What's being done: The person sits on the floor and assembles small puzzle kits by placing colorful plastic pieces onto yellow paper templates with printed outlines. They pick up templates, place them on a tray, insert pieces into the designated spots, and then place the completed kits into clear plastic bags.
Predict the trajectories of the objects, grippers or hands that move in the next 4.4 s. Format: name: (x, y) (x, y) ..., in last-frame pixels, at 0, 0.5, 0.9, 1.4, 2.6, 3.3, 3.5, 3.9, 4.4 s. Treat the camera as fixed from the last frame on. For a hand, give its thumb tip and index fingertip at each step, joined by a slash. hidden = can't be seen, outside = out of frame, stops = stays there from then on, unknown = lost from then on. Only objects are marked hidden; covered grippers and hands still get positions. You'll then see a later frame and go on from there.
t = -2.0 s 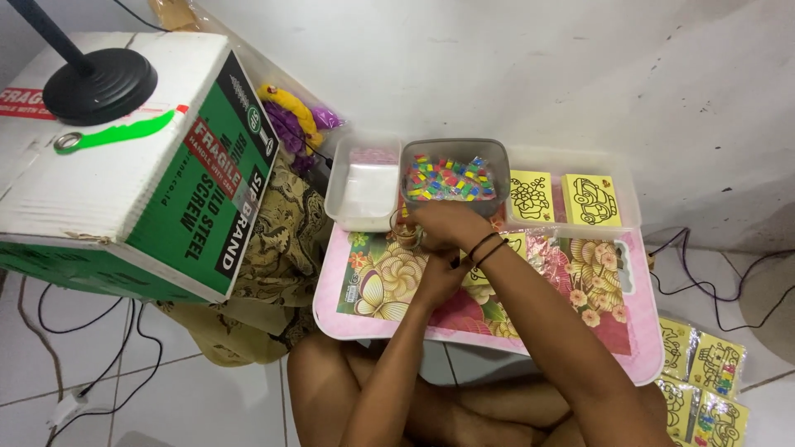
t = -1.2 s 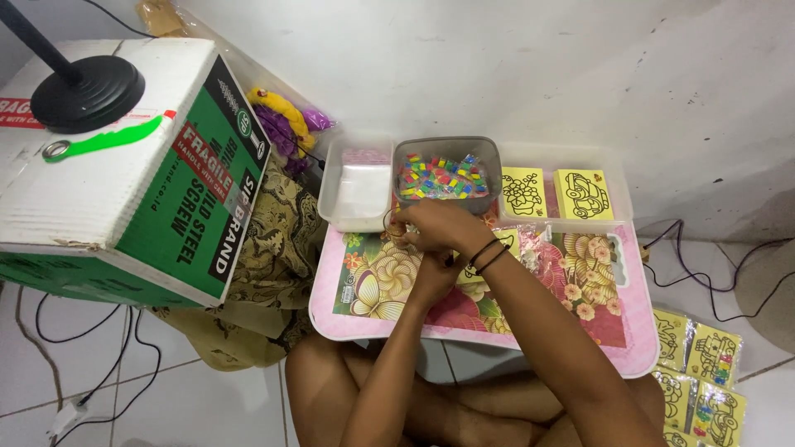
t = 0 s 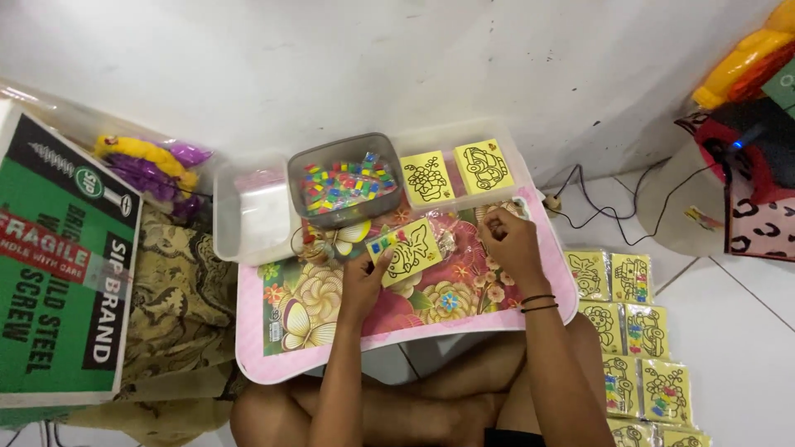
left hand: (388, 254)/(394, 253) (392, 256)/(399, 269) stops
right hand: (483, 230)/(485, 228) (488, 231)/(489, 232) (483, 231)/(484, 233) (489, 234)/(488, 233) (490, 230)/(491, 230) (496, 226)/(496, 229) (494, 234)/(495, 233) (502, 222)/(503, 227) (499, 229)/(503, 232)

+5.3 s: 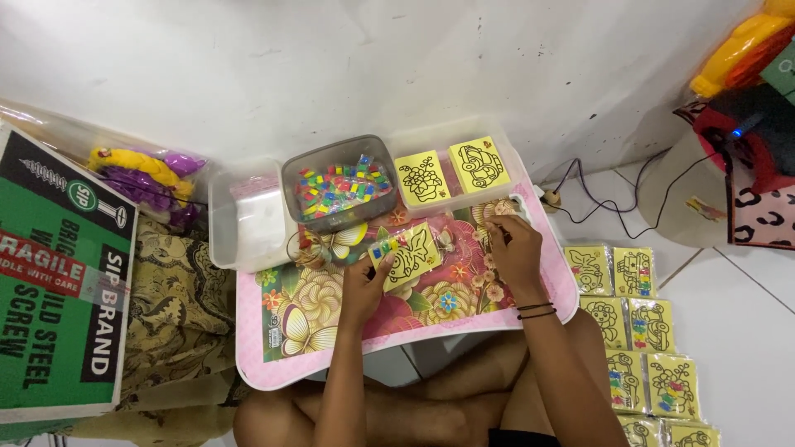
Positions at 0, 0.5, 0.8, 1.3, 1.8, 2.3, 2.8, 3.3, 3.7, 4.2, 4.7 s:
small thin stick: hidden hidden hidden hidden hidden hidden hidden (477, 227) (456, 232) (440, 240) (414, 250)
left hand: (391, 256)/(396, 272) (392, 256)/(396, 272) (390, 254)/(396, 269) (391, 256)/(396, 270) (391, 256)/(396, 270) (389, 255)/(394, 272) (390, 257)/(394, 269) (374, 251)/(387, 257) (372, 249)/(383, 259) (380, 247)/(388, 269) (390, 257)/(387, 269)
right hand: (490, 226)/(484, 222) (490, 232)/(499, 200) (484, 236)/(485, 201) (480, 236)/(476, 218) (485, 223)/(485, 222) (493, 215)/(496, 224) (499, 215)/(496, 222) (484, 228)/(478, 223) (465, 234)/(460, 226) (436, 245)/(439, 234) (418, 256)/(414, 247)

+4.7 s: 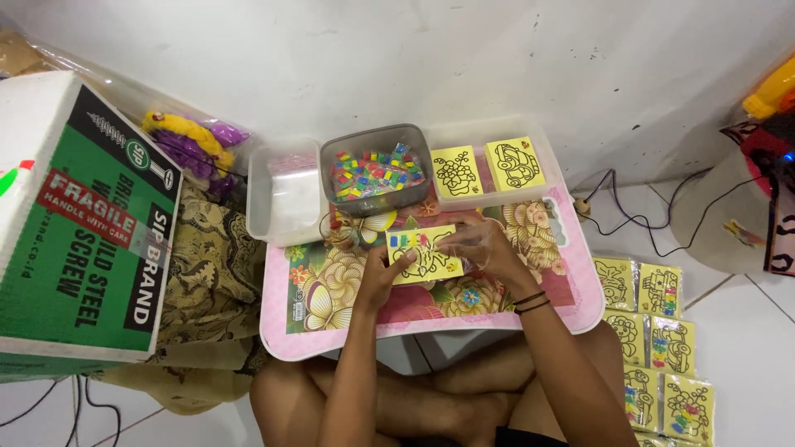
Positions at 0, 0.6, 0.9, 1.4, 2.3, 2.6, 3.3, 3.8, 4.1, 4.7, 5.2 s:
yellow picture card kit in clear plastic bag: (425, 253) (425, 255) (426, 254) (426, 254) (425, 254) (423, 255) (419, 244) (413, 239) (408, 236) (441, 255) (439, 251)
left hand: (416, 250)/(412, 262) (414, 258)/(416, 250) (414, 256)/(416, 249) (415, 260)/(415, 249) (417, 259)/(415, 249) (412, 257)/(412, 245) (410, 249)/(411, 242) (403, 244)/(403, 240) (398, 240)/(396, 237) (415, 251)/(413, 232) (417, 252)/(406, 227)
right hand: (443, 252)/(439, 243) (452, 255)/(452, 241) (450, 254)/(450, 243) (448, 253)/(447, 243) (446, 254)/(446, 248) (444, 259)/(438, 259) (488, 229)/(477, 231) (503, 223)/(500, 222) (436, 279)/(426, 251) (449, 241)/(445, 212) (456, 251)/(450, 205)

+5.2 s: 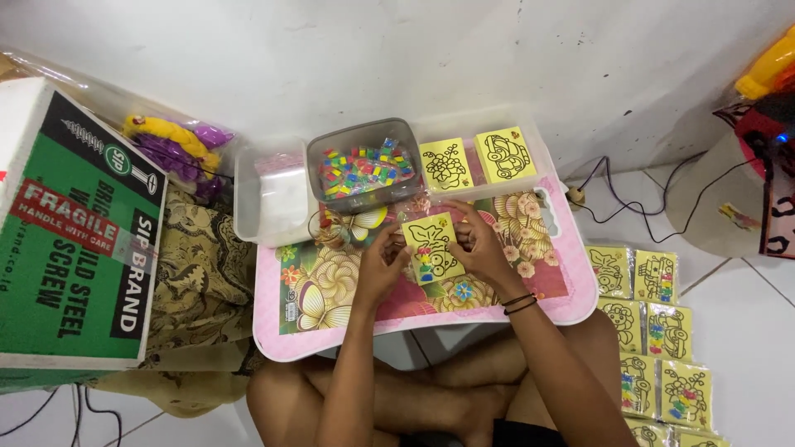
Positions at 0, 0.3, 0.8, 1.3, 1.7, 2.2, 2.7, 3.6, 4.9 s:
yellow picture card kit in clear plastic bag: (434, 248) (432, 247) (435, 244) (432, 253) (434, 257) (435, 257) (435, 264) (431, 262) (428, 264)
left hand: (412, 249)/(400, 225) (433, 266)/(388, 205) (446, 264)/(393, 207) (410, 248)/(364, 211) (401, 238)/(379, 207) (404, 239)/(402, 227) (404, 240)/(391, 220) (403, 240)/(400, 229) (398, 236)/(402, 242)
right hand: (450, 247)/(444, 201) (445, 243)/(439, 199) (445, 241)/(446, 197) (443, 248)/(442, 201) (450, 234)/(447, 204) (451, 233)/(443, 213) (445, 240)/(440, 219) (451, 236)/(444, 222) (453, 231)/(447, 233)

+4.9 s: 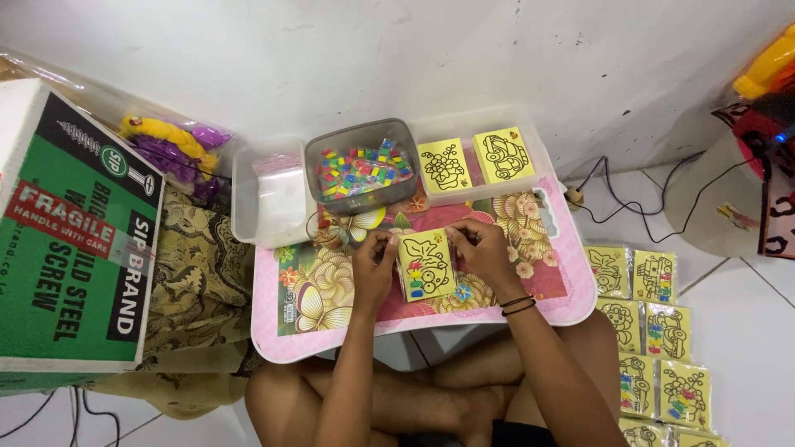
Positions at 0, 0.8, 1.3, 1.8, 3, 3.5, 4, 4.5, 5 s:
left hand: (395, 237)/(399, 243) (411, 248)/(396, 216) (428, 262)/(406, 219) (428, 261)/(406, 221) (403, 238)/(402, 245) (425, 258)/(411, 213) (434, 259)/(412, 219) (434, 267)/(414, 221) (429, 253)/(408, 222)

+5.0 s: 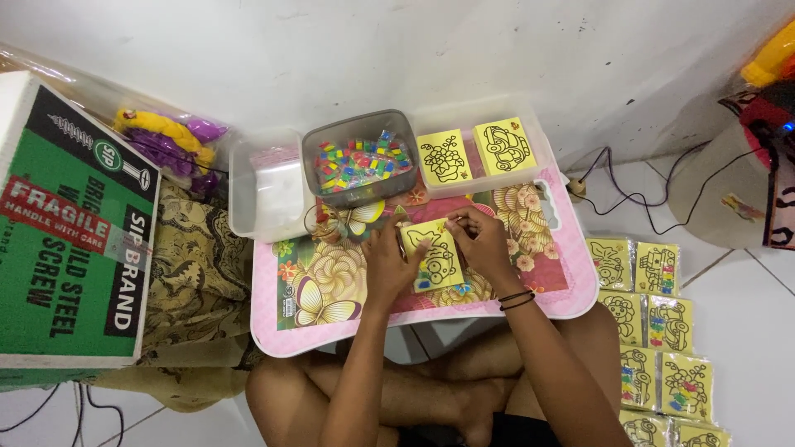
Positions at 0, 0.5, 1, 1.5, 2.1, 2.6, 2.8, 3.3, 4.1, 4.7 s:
left hand: (430, 247)/(408, 216) (411, 236)/(397, 218) (434, 243)/(427, 220) (429, 246)/(425, 215) (428, 242)/(421, 212) (427, 242)/(421, 213) (427, 242)/(421, 213) (425, 243)/(420, 215) (425, 244)/(421, 215) (423, 241)/(407, 209)
right hand: (449, 224)/(447, 219) (451, 223)/(450, 219) (457, 217)/(460, 212) (433, 246)/(433, 221) (436, 250)/(430, 217) (434, 252)/(429, 221) (433, 252)/(429, 220) (438, 247)/(429, 215) (434, 248)/(427, 218) (441, 241)/(459, 196)

